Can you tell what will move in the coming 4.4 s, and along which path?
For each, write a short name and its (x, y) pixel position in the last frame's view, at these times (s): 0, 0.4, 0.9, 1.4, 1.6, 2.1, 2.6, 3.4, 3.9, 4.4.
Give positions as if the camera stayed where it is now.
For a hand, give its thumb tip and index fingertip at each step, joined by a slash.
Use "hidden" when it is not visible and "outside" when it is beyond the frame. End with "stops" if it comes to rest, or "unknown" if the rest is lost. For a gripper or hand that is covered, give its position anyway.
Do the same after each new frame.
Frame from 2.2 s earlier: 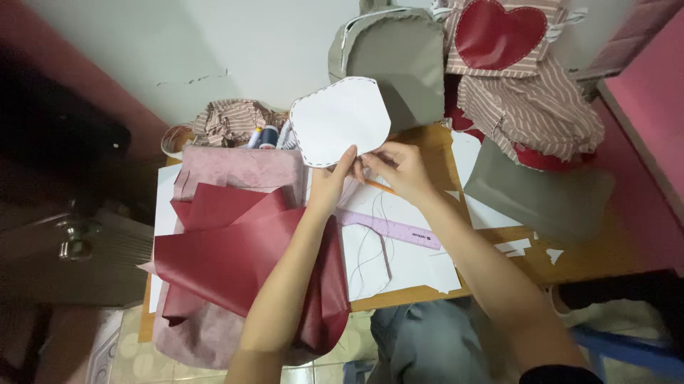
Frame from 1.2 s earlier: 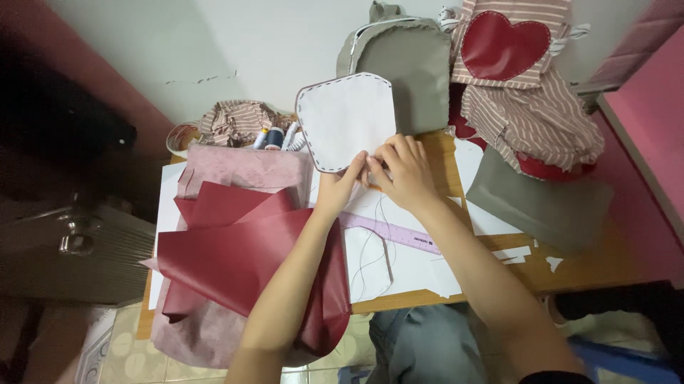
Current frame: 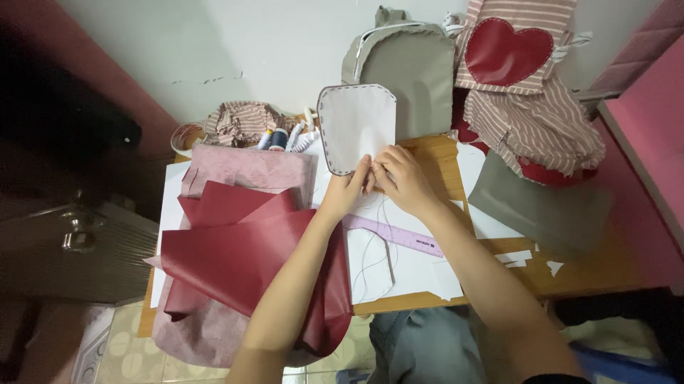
sewing needle with dark thread: hidden hidden (381, 169) (378, 156) (380, 153) (388, 147) (397, 140) (408, 136) (413, 135) (419, 133)
left hand: (371, 158)/(375, 187) (372, 158)/(371, 190) (371, 158)/(371, 192) (364, 153)/(365, 187) stops
right hand: (373, 164)/(376, 170) (372, 165)/(376, 172) (385, 157)/(386, 167) (387, 153)/(382, 154) (389, 150)/(382, 150) (399, 143)/(391, 139) (413, 138)/(404, 135) (426, 133)/(417, 131) (429, 130)/(418, 130) (437, 127)/(427, 127)

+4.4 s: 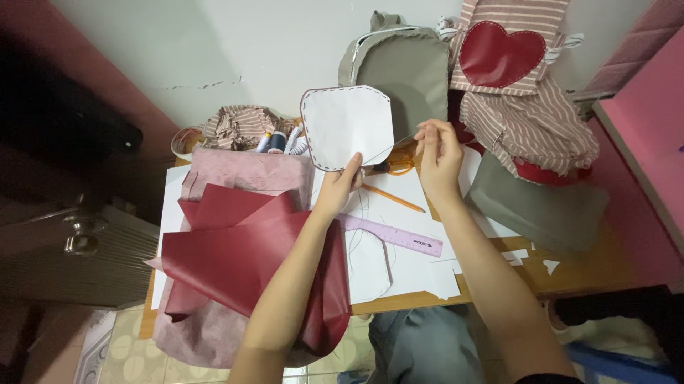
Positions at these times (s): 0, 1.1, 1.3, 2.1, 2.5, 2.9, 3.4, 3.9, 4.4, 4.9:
sewing needle with dark thread: (415, 133) (426, 131) (426, 130) (370, 160) (368, 166) (368, 165) (370, 162) (376, 157) (366, 161) (367, 165)
right hand: (432, 127)/(422, 127) (447, 122)/(436, 121) (446, 120)/(435, 118) (367, 176)/(379, 160) (371, 169)/(392, 175) (372, 166)/(386, 175) (374, 163)/(375, 159) (382, 153)/(391, 160) (367, 174)/(393, 177) (370, 168)/(375, 169)

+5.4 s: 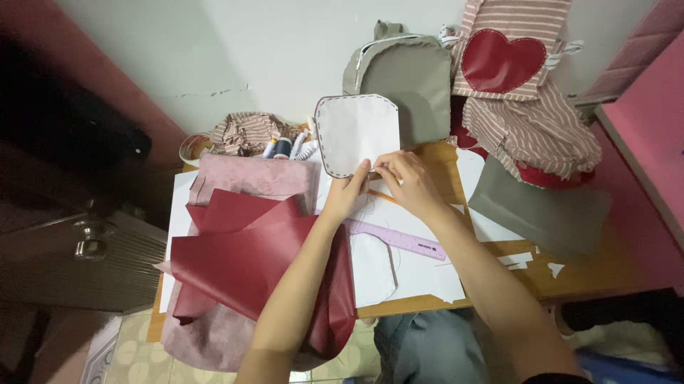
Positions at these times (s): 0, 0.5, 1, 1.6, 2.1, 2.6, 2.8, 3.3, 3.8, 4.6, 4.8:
white rounded panel with stitched edge: (357, 134) (358, 134) (355, 134) (358, 134) (358, 135) (358, 135) (357, 134) (336, 128) (345, 129) (338, 129) (338, 129)
sewing needle with dark thread: (373, 167) (374, 166) (375, 161) (371, 168) (373, 168) (378, 163) (382, 159) (383, 159) (371, 170) (389, 167) (389, 166)
left hand: (369, 160)/(369, 186) (368, 160)/(369, 185) (365, 159)/(367, 185) (367, 161)/(368, 185) (367, 161)/(368, 188) (369, 160)/(368, 189) (368, 160)/(368, 188) (349, 149)/(357, 185) (358, 153)/(376, 182) (350, 148)/(354, 183) (351, 149)/(355, 181)
right hand: (379, 169)/(381, 170) (381, 165)/(396, 175) (379, 172)/(402, 174) (375, 172)/(385, 178) (378, 166)/(381, 168) (384, 161)/(387, 160) (388, 155)/(390, 155) (398, 149)/(400, 156) (374, 176)/(398, 165) (395, 161)/(411, 153) (395, 161)/(410, 153)

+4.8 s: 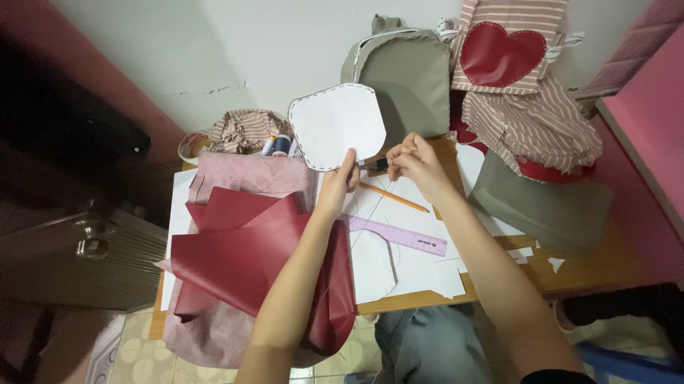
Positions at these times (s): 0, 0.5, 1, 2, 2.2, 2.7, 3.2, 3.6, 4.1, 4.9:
white rounded panel with stitched edge: (337, 126) (349, 129) (353, 131) stops
sewing needle with dark thread: (389, 163) (378, 162) (370, 165) (372, 165) (374, 164) (376, 162) (377, 160) (378, 158) (378, 158) (369, 165)
left hand: (350, 146)/(354, 179) (363, 154)/(368, 176) (361, 157)/(368, 182) (371, 161)/(372, 181) (369, 159)/(373, 184) (368, 158)/(372, 185) (367, 158)/(372, 186) (368, 158)/(374, 186) (367, 158)/(373, 186) (368, 159)/(374, 178)
right hand: (394, 158)/(410, 149) (378, 162)/(391, 152) (374, 170)/(376, 161) (376, 164)/(388, 173) (378, 163)/(386, 171) (381, 160)/(389, 170) (386, 159)/(394, 171) (389, 154)/(396, 168) (387, 153)/(390, 155) (372, 167)/(392, 175)

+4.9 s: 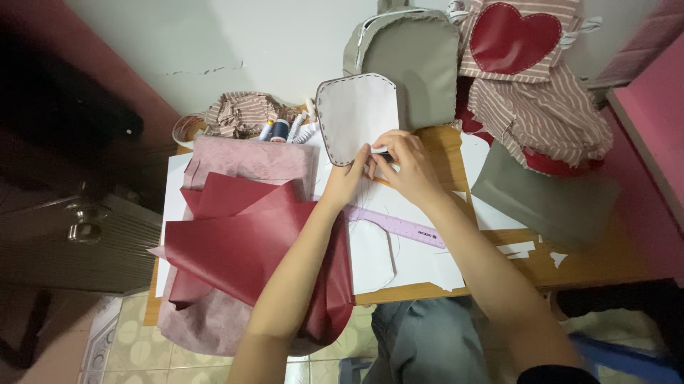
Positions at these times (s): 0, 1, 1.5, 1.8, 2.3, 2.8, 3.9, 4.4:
sewing needle with dark thread: (372, 153) (373, 153) (375, 153) (377, 150) (373, 155) (372, 154) (375, 150) (372, 170)
left hand: (372, 147)/(376, 166) (374, 151)/(379, 160) (372, 147)/(378, 174) (371, 145)/(376, 174) (373, 152)/(377, 157) (374, 150)/(380, 167) (367, 144)/(366, 167) (360, 158)/(362, 174)
right hand: (376, 155)/(396, 163) (377, 153)/(388, 161) (380, 151)/(391, 162) (382, 149)/(393, 162) (375, 159)/(394, 166) (375, 154)/(388, 164) (378, 149)/(386, 158) (377, 173)/(380, 170)

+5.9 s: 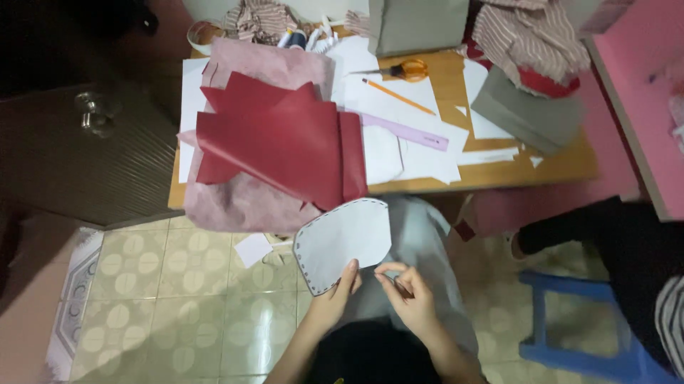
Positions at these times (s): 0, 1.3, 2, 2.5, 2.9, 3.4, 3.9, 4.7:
white rounded panel with stitched edge: (342, 243) (384, 225) (407, 225) (406, 211) (409, 44) (369, 46) (369, 41) (365, 41)
sewing needle with dark thread: (379, 274) (411, 264) (431, 266) (434, 253) (418, 94) (388, 74) (393, 71) (399, 69)
left hand: (354, 262)/(348, 293) (396, 246)/(394, 277) (418, 248)/(416, 279) (416, 235)/(412, 264) (403, 84)/(399, 108) (376, 72)/(377, 92) (376, 62)/(375, 91) (371, 63)/(370, 91)
right hand: (382, 280)/(404, 292) (414, 270)/(427, 286) (435, 273)/(449, 292) (438, 258)/(454, 275) (426, 100)/(432, 92) (394, 72)/(398, 79) (398, 72)/(404, 84) (401, 72)/(416, 83)

